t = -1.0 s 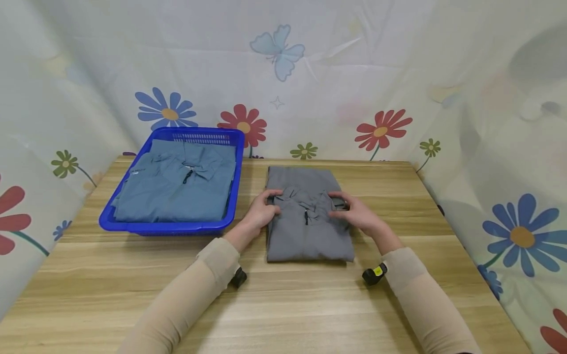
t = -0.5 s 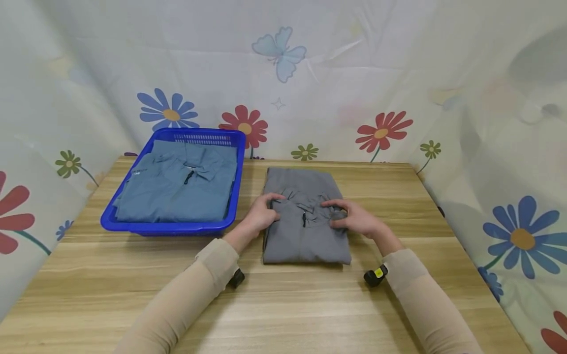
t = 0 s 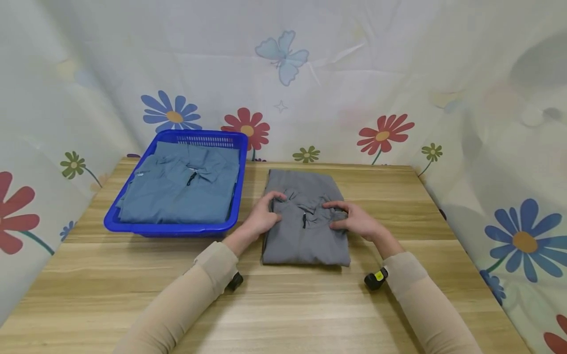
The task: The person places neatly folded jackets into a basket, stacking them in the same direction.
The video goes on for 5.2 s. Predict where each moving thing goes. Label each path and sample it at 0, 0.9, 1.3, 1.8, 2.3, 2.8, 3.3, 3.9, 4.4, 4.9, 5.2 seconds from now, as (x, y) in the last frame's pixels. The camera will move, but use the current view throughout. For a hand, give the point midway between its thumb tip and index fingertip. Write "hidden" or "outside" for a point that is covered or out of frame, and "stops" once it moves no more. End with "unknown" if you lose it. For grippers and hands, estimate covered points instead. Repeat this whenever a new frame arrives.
folded gray jacket: (306, 219) (305, 217) (307, 211) (303, 201) (289, 194) (273, 185) (250, 178) (222, 171) (197, 171) (181, 173) (177, 173)
left hand: (278, 207) (278, 205) (279, 198) (272, 189) (259, 180) (242, 171) (221, 163) (195, 155) (176, 154) (162, 153) (159, 153)
right hand: (319, 214) (319, 209) (322, 204) (318, 194) (308, 185) (293, 175) (271, 167) (246, 160) (224, 160) (210, 160) (206, 161)

